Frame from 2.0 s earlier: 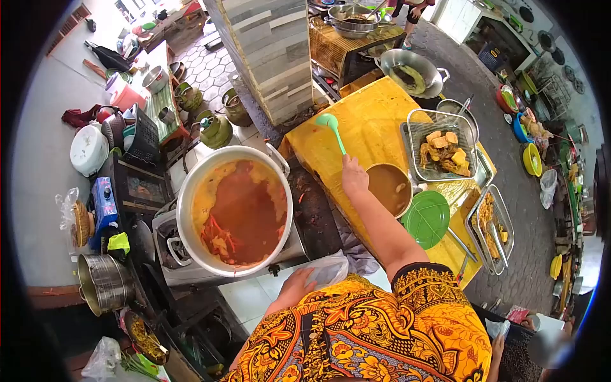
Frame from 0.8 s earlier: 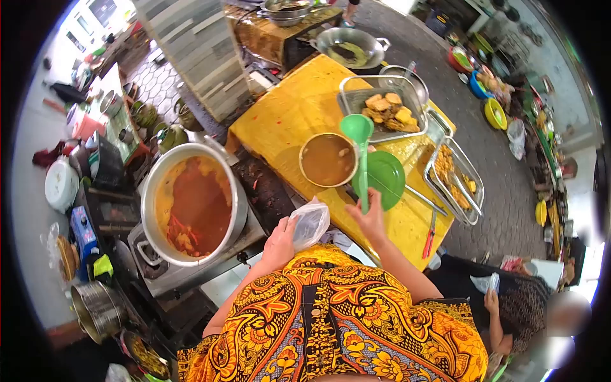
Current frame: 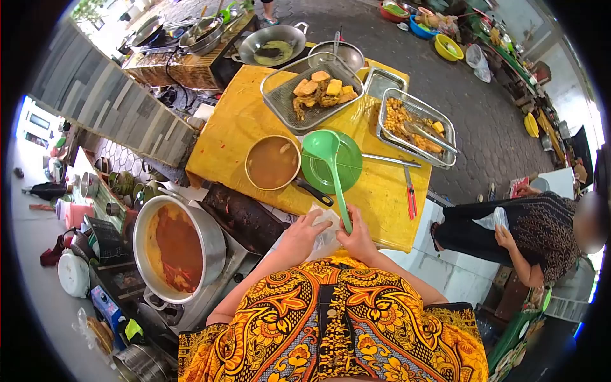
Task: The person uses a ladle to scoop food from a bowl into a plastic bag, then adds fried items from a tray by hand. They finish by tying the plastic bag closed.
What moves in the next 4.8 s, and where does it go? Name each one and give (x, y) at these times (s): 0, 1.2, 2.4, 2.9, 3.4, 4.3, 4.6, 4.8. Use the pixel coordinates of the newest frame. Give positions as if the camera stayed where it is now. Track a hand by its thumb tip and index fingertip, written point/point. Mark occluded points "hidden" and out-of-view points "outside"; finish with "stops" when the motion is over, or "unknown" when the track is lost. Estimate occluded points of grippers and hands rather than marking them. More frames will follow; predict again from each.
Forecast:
green plastic ladle: (332, 169) (289, 162) (274, 176) (276, 176) (280, 175) (264, 202) (280, 159) (282, 154)
clear plastic bag: (323, 232) (257, 240) (253, 210) (254, 208) (259, 205) (259, 212) stops
left hand: (314, 235)/(329, 224) (247, 252)/(242, 231) (247, 223)/(237, 206) (249, 220)/(239, 204) (251, 215)/(243, 201) (253, 223)/(239, 205) (252, 230)/(239, 209) (254, 231)/(241, 210)
right hand: (339, 231)/(346, 205) (319, 185)/(311, 173) (306, 191)/(297, 183) (310, 187)/(301, 183) (315, 189)/(307, 182) (322, 227)/(303, 213) (311, 194)/(302, 177) (314, 187)/(305, 171)

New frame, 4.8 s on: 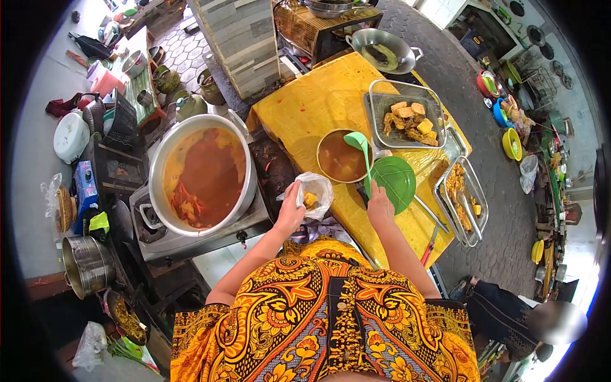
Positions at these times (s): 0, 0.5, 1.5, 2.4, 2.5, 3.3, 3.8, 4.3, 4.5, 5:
green plastic ladle: (366, 157) (363, 162) (350, 174) (349, 179) (350, 178) (347, 194) (369, 167) (354, 156) (353, 156) (345, 164)
left hand: (299, 207)/(299, 181) (304, 208)/(305, 182) (308, 209)/(308, 183) (310, 207)/(307, 180) (310, 207)/(307, 181) (314, 205)/(308, 179) (307, 207)/(301, 180) (305, 216)/(299, 189) stops
right hand: (375, 201)/(375, 183) (372, 204)/(374, 188) (366, 209)/(360, 193) (371, 212)/(364, 198) (373, 211)/(365, 197) (376, 236)/(371, 219) (375, 215)/(376, 195) (365, 199)/(363, 180) (363, 200)/(362, 181) (353, 200)/(352, 182)

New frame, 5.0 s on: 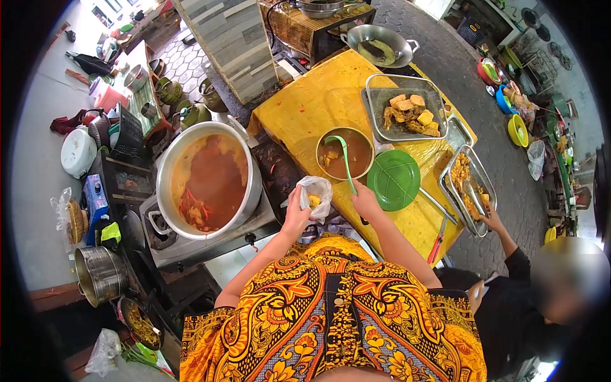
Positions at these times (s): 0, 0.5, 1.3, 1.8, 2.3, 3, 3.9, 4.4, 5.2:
green plastic ladle: (346, 160) (346, 173) (351, 175) (339, 199) (367, 166) (361, 153) (358, 165) (352, 159) (349, 155)
left hand: (307, 210)/(301, 185) (307, 204)/(302, 181) (312, 205)/(306, 181) (313, 205)/(306, 180) (316, 208)/(309, 180) (318, 215)/(314, 186) (314, 216)/(306, 189) (311, 221)/(302, 193) (311, 221)/(302, 193)
right hand: (355, 195)/(354, 178) (360, 209)/(354, 191) (371, 202)/(365, 188) (367, 238)/(361, 218) (379, 217)/(379, 197) (374, 193)/(372, 175) (375, 184)/(374, 171) (349, 148)/(355, 148) (337, 178)/(339, 171)

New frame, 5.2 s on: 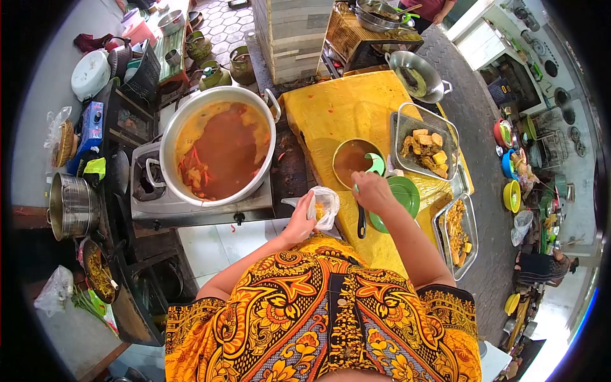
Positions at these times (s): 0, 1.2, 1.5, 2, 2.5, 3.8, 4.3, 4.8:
green plastic ladle: (372, 169) (367, 172) (366, 171) (362, 174) (359, 174) (363, 178) (372, 181) (368, 187)
clear plastic bag: (324, 207) (323, 208) (325, 208) (324, 207) (324, 202) (324, 193) stops
left hand: (314, 220)/(313, 190) (313, 221)/(313, 191) (315, 220)/(314, 190) (313, 219)/(313, 190) (315, 214)/(315, 184) (314, 201)/(315, 175) stops
right hand: (354, 187)/(358, 181) (352, 207)/(350, 203) (351, 204)/(352, 195) (353, 194)/(354, 189) (356, 193)/(356, 187) (382, 196)/(380, 192) (396, 202)/(394, 198) (388, 207)/(387, 203)

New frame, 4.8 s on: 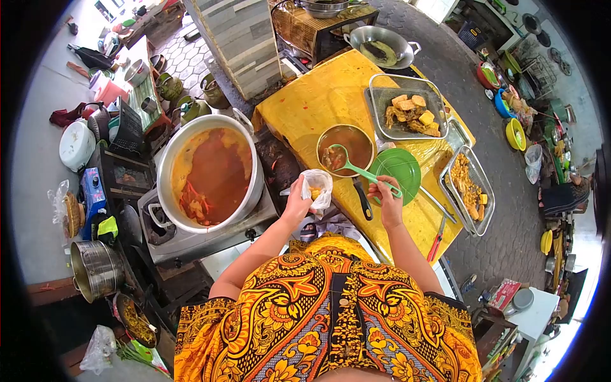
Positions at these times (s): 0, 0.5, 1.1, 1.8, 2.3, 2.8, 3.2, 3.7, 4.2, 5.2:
green plastic ladle: (356, 169) (350, 170) (354, 171) (352, 214) (440, 241) (459, 259) (438, 265) (436, 267) (427, 234) (367, 149)
clear plastic bag: (317, 190) (313, 191) (311, 193) (327, 196) (411, 219) (409, 233) (400, 234) (395, 233) (384, 238) (305, 206)
left hand: (310, 202)/(304, 175) (305, 202)/(299, 175) (302, 205)/(299, 177) (320, 204)/(313, 172) (402, 229)/(406, 191) (393, 241)/(404, 218) (386, 243)/(376, 223) (387, 235)/(385, 227) (374, 240)/(377, 236) (298, 211)/(300, 200)
right hand: (382, 182)/(380, 179) (368, 188)/(366, 183) (381, 186)/(379, 182) (375, 271)/(368, 263) (439, 304)/(439, 297) (468, 267)/(464, 269) (416, 238)/(422, 230) (417, 237)/(418, 231) (415, 232)/(415, 226) (381, 162)/(381, 158)

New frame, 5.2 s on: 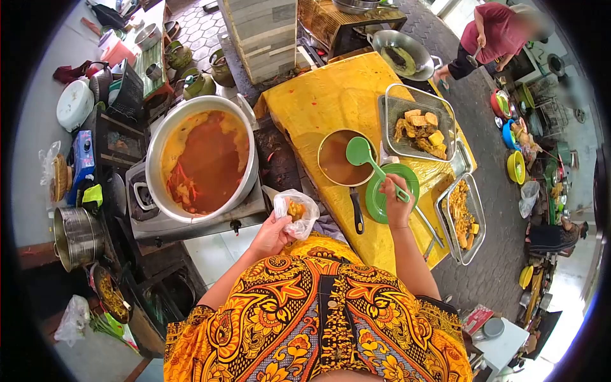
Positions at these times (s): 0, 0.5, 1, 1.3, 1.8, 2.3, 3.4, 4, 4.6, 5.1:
green plastic ladle: (374, 165) (374, 166) (375, 168) (376, 167) (379, 167) (379, 167) (364, 187) (374, 165) stops
clear plastic bag: (297, 212) (308, 206) (318, 200) (319, 196) (321, 194) (321, 194) (307, 185) (313, 195) stops
left hand: (289, 217)/(292, 205) (305, 213)/(306, 197) (319, 205)/(317, 190) (319, 200)/(317, 188) (322, 198)/(317, 186) (324, 198)/(316, 184) (310, 189)/(303, 175) (317, 202)/(309, 183) stops
right hand: (386, 182)/(386, 177) (387, 178)/(385, 176) (388, 177)/(385, 175) (391, 176)/(388, 174) (395, 174)/(392, 172) (397, 173)/(392, 171) (380, 217)/(380, 207) (388, 164)/(385, 165) (390, 157)/(386, 159) (393, 160)/(389, 161)

